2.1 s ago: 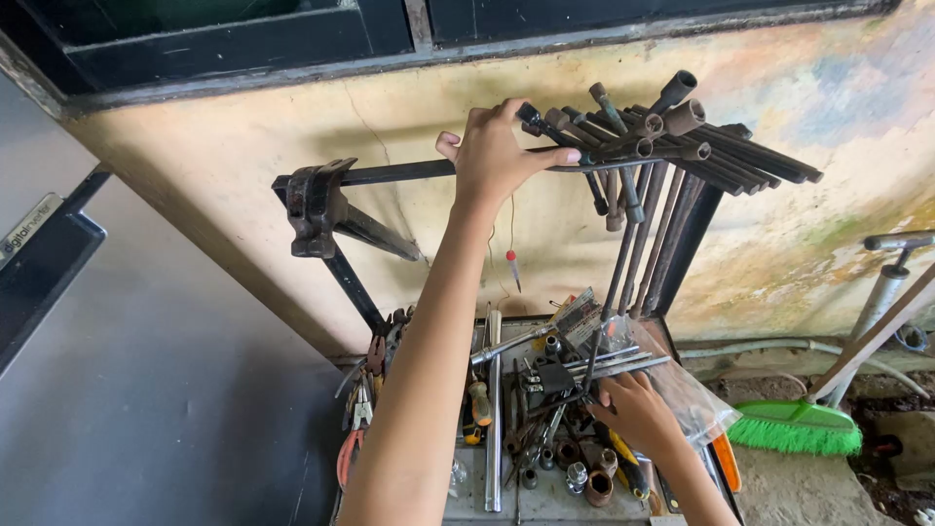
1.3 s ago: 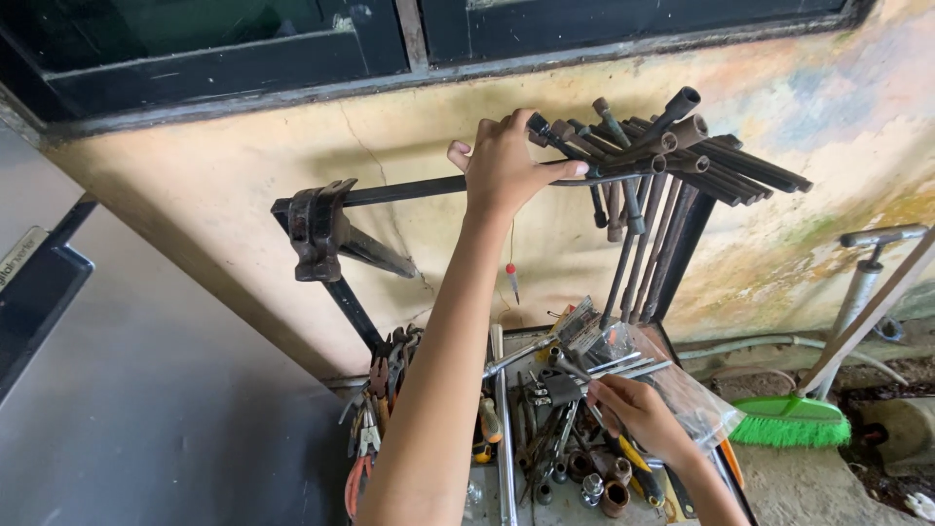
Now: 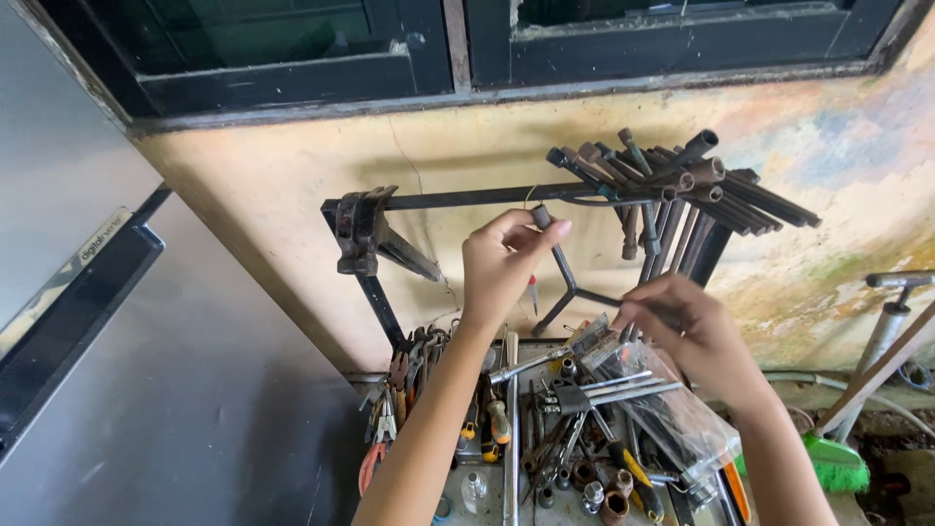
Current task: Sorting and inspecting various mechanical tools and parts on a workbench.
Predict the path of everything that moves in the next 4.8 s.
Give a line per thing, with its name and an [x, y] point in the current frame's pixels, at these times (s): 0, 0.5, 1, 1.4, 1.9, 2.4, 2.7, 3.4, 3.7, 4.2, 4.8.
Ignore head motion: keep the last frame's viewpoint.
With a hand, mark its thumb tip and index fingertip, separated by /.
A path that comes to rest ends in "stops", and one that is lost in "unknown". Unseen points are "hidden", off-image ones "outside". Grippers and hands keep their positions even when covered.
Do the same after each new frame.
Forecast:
Y-shaped socket wrench: [573, 289] [581, 181] [588, 163] [574, 193] [573, 194] [575, 184] stops
left hand: [566, 226]/[556, 227] [537, 126]/[534, 115] [545, 107]/[537, 96] [547, 158]/[521, 147] [524, 191]/[516, 171] [562, 170]/[534, 123] [554, 232]/[509, 179] [559, 447]/[549, 421] [562, 434]/[555, 424] [541, 410]/[537, 408] [551, 435]/[532, 435]
right hand: [635, 317]/[632, 302] [657, 209]/[664, 185] [656, 182]/[666, 163] [612, 220]/[622, 209] [625, 200]/[634, 189] [621, 218]/[625, 192] [615, 407]/[622, 411] [614, 431]/[621, 426] [614, 434]/[623, 436] stops

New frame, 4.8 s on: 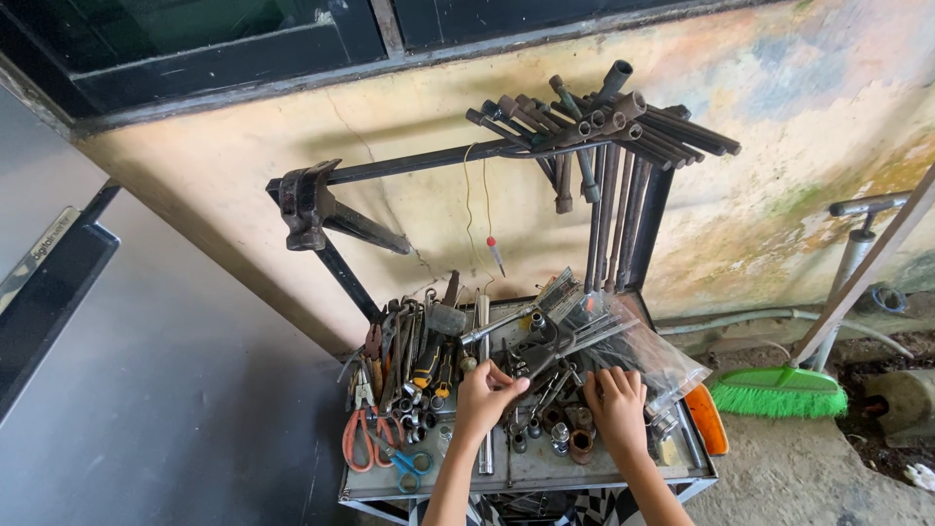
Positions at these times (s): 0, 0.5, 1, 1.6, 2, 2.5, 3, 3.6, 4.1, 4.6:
dark ring wrench: [541, 367] [537, 345] [597, 356] [587, 365] stops
small clear plastic bottle: [444, 440] [444, 440] [444, 440] [444, 440] [444, 440] [444, 440] [439, 424] stops
left hand: [523, 386]/[507, 388] [536, 353]/[510, 346] [583, 364]/[570, 353] [514, 405]/[500, 395] [515, 411]/[510, 385] [509, 419]/[505, 406] [508, 424]/[509, 410] [442, 422]/[415, 410] [461, 410]/[413, 427] [461, 421]/[414, 404]

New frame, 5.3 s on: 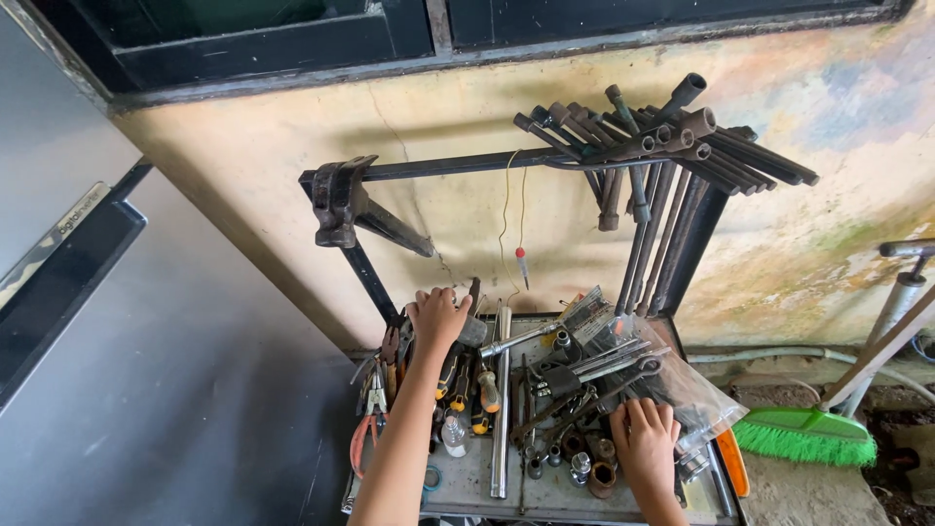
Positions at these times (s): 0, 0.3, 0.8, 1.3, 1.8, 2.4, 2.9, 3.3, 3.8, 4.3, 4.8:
gray rubber mallet: [472, 326] [472, 326] [477, 327] [465, 329] [453, 362] [446, 352] [441, 189] [351, 152] [349, 169] [356, 174] [363, 185]
left hand: [469, 295]/[452, 294] [485, 305]/[466, 312] [464, 302]/[464, 307] [472, 319]/[456, 302] [471, 342]/[454, 342] [444, 348]/[439, 328] [411, 330]/[400, 321] [407, 312]/[401, 291] [407, 339]/[408, 331] [408, 344]/[409, 337] [401, 349]/[404, 346]
right hand: [617, 416]/[624, 410] [617, 416]/[623, 411] [618, 415]/[623, 414] [618, 418]/[624, 416] [603, 401]/[616, 388] [479, 360]/[493, 335] [477, 261]/[488, 269] [406, 222]/[421, 235] [399, 232]/[414, 241] [389, 228]/[413, 225] [400, 213]/[415, 194]

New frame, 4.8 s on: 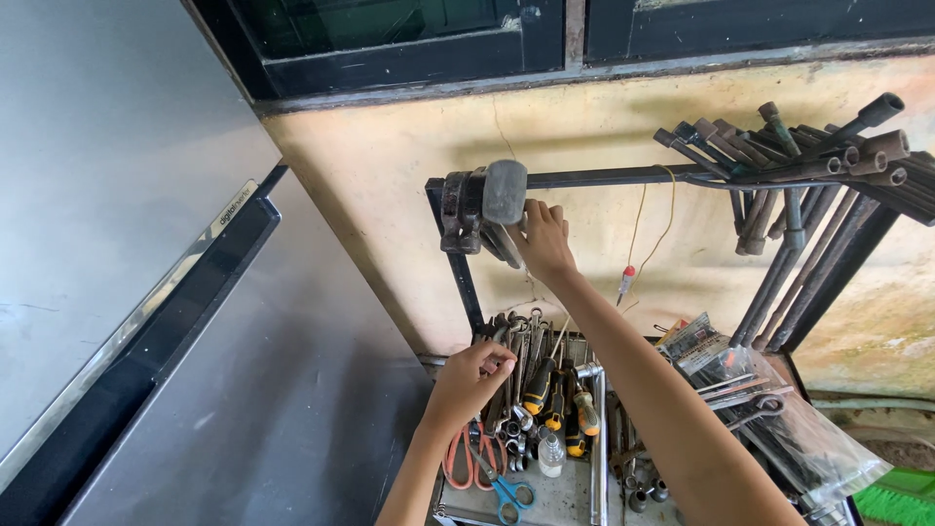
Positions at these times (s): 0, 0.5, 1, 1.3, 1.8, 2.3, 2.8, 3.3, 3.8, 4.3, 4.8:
gray rubber mallet: [504, 197] [523, 227] [535, 183] [550, 164] [515, 179] [513, 206] [530, 221] [560, 181] [574, 178] [562, 181] [557, 177]
left hand: [512, 363]/[512, 359] [520, 366]/[518, 360] [556, 315]/[522, 288] [533, 283]/[501, 265] [525, 262]/[513, 258] [534, 267]/[507, 256] [536, 286]/[509, 265] [569, 278]/[536, 249] [559, 281]/[533, 268] [560, 294]/[528, 272] [560, 309]/[526, 284]
right hand: [507, 225]/[522, 207] [528, 248]/[533, 238] [520, 221]/[518, 238] [521, 199]/[538, 214] [510, 219]/[531, 218] [520, 227]/[533, 194] [535, 246]/[541, 229] [550, 204]/[566, 211] [554, 198]/[569, 215] [551, 203]/[568, 209] [545, 199]/[565, 206]

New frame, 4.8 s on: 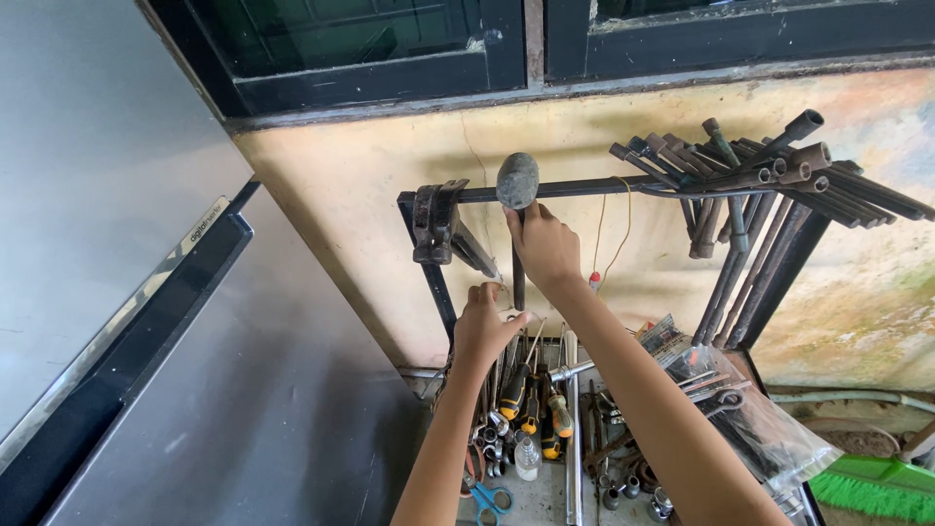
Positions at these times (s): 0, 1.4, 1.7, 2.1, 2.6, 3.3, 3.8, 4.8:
gray rubber mallet: [517, 188] [535, 202] [503, 252] [492, 250] [486, 293] [489, 212] [456, 189] [459, 197]
left hand: [527, 314]/[495, 291] [551, 272]/[528, 237] [534, 282]/[495, 233] [514, 285]/[482, 243] [499, 333]/[476, 271] [538, 290]/[530, 269] [487, 238]/[484, 251] [483, 245]/[467, 247]
right hand: [507, 209]/[527, 216] [533, 221]/[527, 222] [530, 269]/[529, 239] [525, 258]/[522, 226] [560, 305]/[566, 286] [541, 301]/[529, 317] [527, 328]/[530, 310] [595, 419]/[611, 377]

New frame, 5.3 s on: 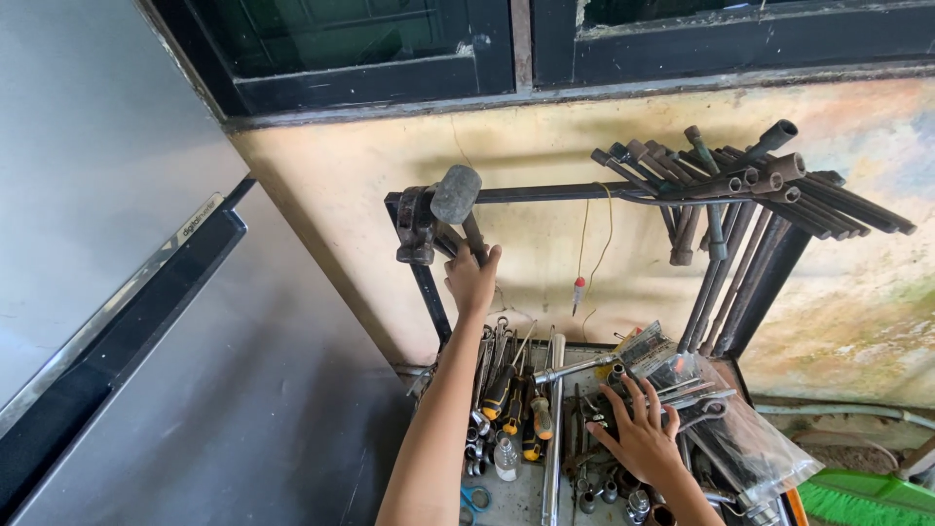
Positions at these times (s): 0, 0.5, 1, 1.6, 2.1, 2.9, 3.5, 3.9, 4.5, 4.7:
gray rubber mallet: [457, 200] [459, 224] [473, 278] [474, 192] [481, 167] [475, 173] [480, 175] [453, 184] [455, 192] [453, 194]
left hand: [499, 251]/[481, 247] [506, 231]/[482, 218] [490, 239]/[483, 235] [507, 224]/[506, 259] [497, 207]/[496, 217] [496, 240]/[505, 248] [502, 255]/[499, 270] [482, 255]/[468, 257] [485, 260]/[476, 265] [489, 265]/[477, 264]

